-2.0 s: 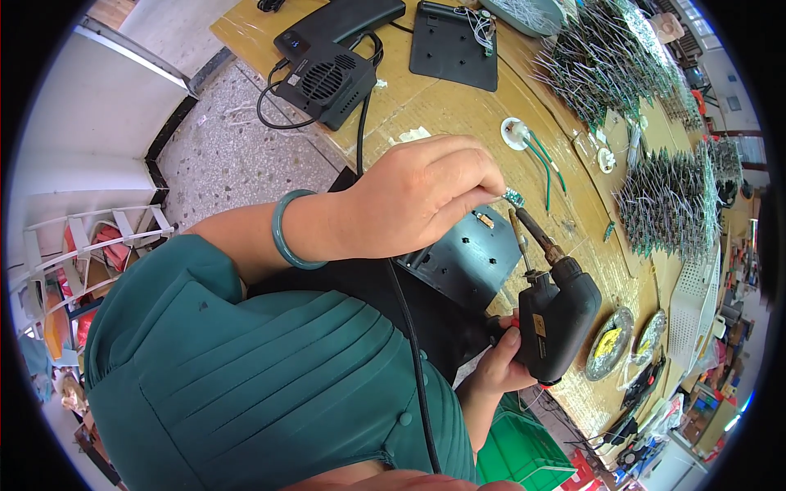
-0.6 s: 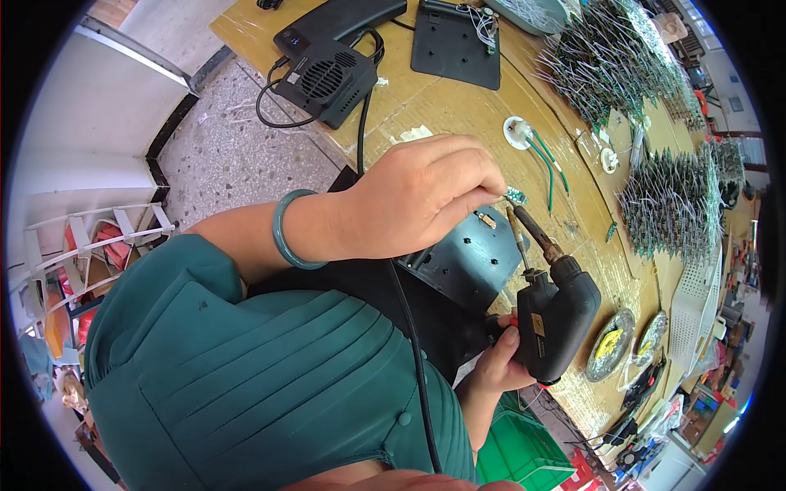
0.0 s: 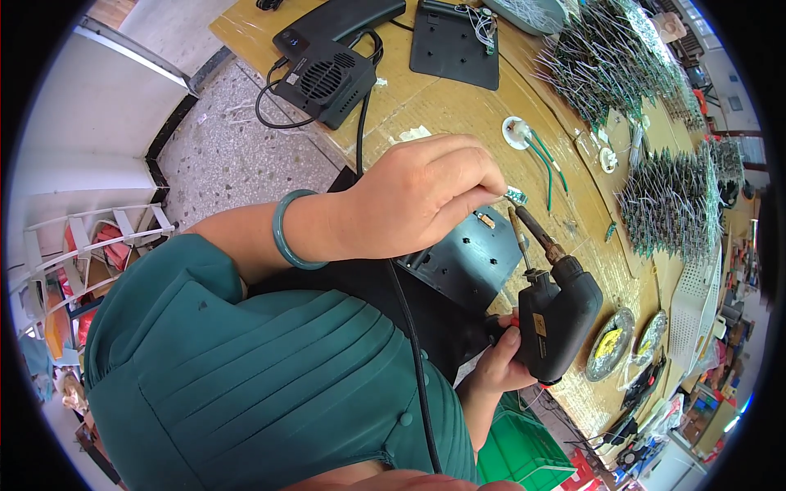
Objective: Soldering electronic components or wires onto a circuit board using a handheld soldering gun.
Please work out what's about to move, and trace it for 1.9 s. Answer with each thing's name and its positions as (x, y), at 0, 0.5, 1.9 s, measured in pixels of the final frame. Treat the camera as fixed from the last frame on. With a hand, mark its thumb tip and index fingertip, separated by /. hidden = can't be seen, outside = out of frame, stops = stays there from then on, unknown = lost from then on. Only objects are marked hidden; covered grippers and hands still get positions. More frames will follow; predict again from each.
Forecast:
black soldering gun: (560, 317) (564, 317) (593, 333)
small green circuit board: (515, 195) (515, 188) (522, 164)
left hand: (487, 196)/(493, 187) (484, 187)/(493, 177) (488, 164)/(496, 153)
right hand: (509, 325)/(542, 315) (516, 326)/(553, 312) (552, 343)/(548, 328)

